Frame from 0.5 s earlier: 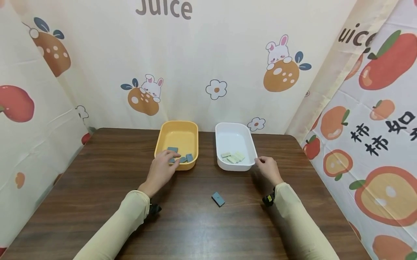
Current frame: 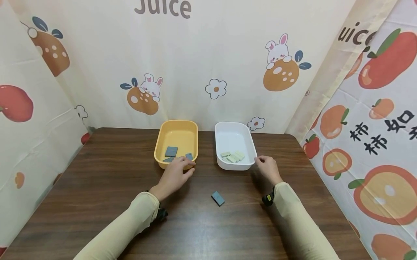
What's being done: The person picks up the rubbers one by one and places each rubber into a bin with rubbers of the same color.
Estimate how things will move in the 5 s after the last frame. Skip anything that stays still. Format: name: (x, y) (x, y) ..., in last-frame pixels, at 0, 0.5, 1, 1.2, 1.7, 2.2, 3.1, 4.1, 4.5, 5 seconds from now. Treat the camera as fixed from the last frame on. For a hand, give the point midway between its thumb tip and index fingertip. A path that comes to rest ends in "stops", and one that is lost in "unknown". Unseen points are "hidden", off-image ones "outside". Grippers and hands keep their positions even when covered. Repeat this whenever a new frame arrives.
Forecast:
dark gray-blue rectangular rubber: (218, 199) (218, 199) (218, 199) (218, 199) (220, 200) (219, 201) (210, 188) (203, 173) (196, 165) (188, 155)
left hand: (194, 168) (207, 179) (218, 189) (221, 193) (223, 204) (223, 207) (215, 191) (208, 174) (201, 165) (192, 155)

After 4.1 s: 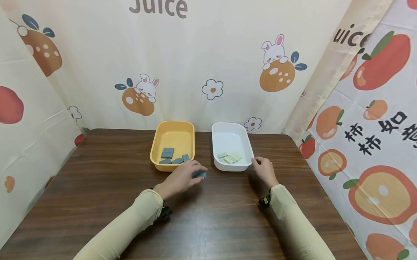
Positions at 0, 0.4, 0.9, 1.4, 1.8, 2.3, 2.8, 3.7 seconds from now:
dark gray-blue rectangular rubber: (200, 175) (193, 166) (184, 157) (180, 150) (180, 148) (180, 148) (180, 150) (179, 155)
left hand: (205, 176) (198, 167) (189, 157) (182, 151) (183, 149) (182, 150) (181, 152) (177, 152)

